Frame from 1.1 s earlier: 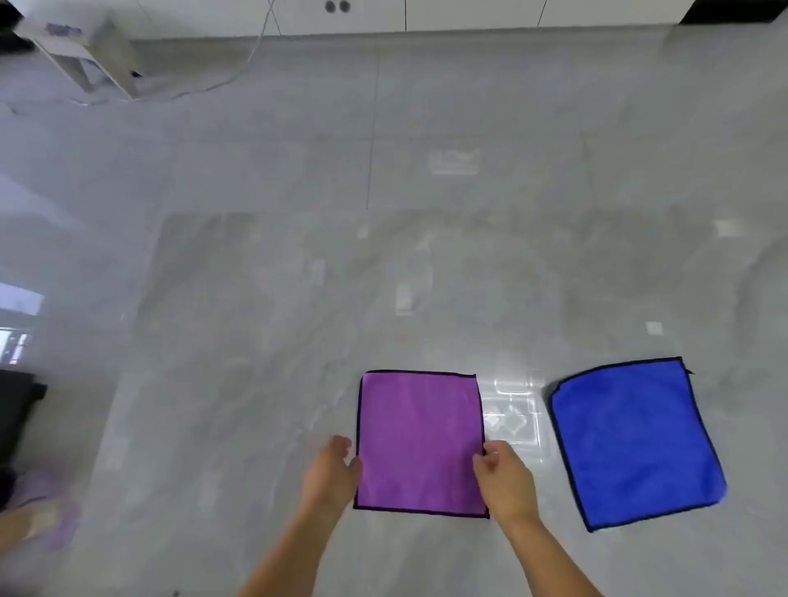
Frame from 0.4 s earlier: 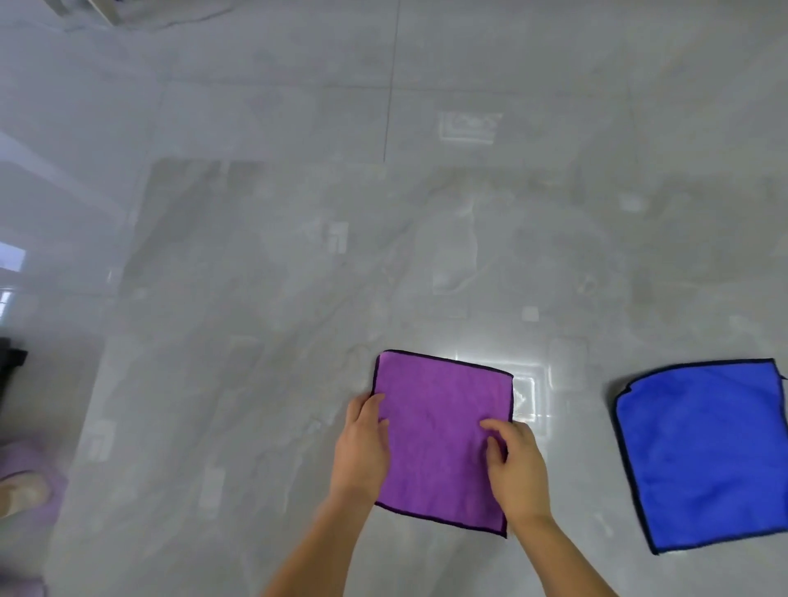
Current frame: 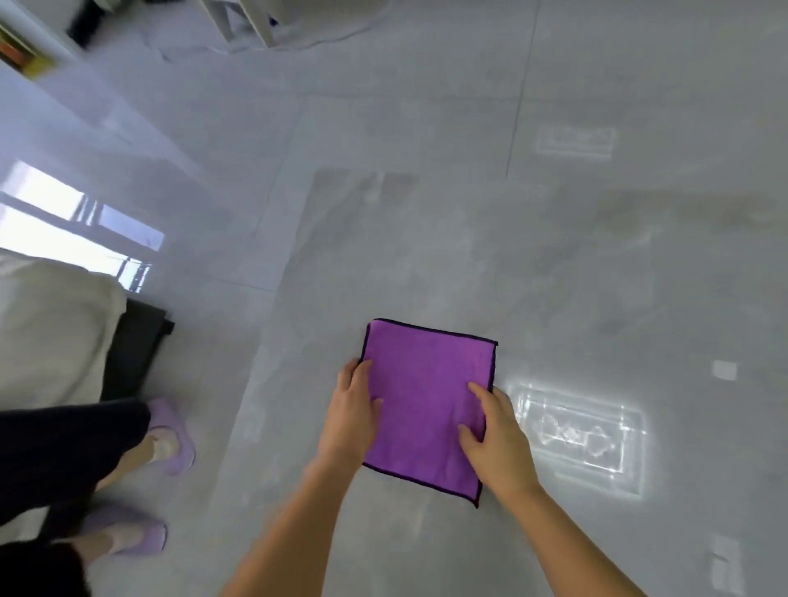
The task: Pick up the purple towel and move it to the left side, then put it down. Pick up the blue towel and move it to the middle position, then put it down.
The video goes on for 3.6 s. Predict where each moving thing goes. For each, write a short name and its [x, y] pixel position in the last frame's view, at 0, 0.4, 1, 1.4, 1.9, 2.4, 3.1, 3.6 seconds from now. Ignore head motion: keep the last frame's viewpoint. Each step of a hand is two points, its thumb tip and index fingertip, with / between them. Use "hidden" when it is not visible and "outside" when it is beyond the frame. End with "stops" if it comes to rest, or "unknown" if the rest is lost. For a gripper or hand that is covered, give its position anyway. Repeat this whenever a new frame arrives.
purple towel: [425, 410] [333, 365] [324, 363] [324, 363] hidden hidden hidden hidden
left hand: [374, 398]/[367, 362] [283, 369]/[278, 325] [472, 429]/[449, 376] outside/[785, 478] outside outside outside outside
right hand: [459, 422]/[470, 380] [364, 376]/[370, 333] [526, 453]/[525, 408] outside outside outside outside outside

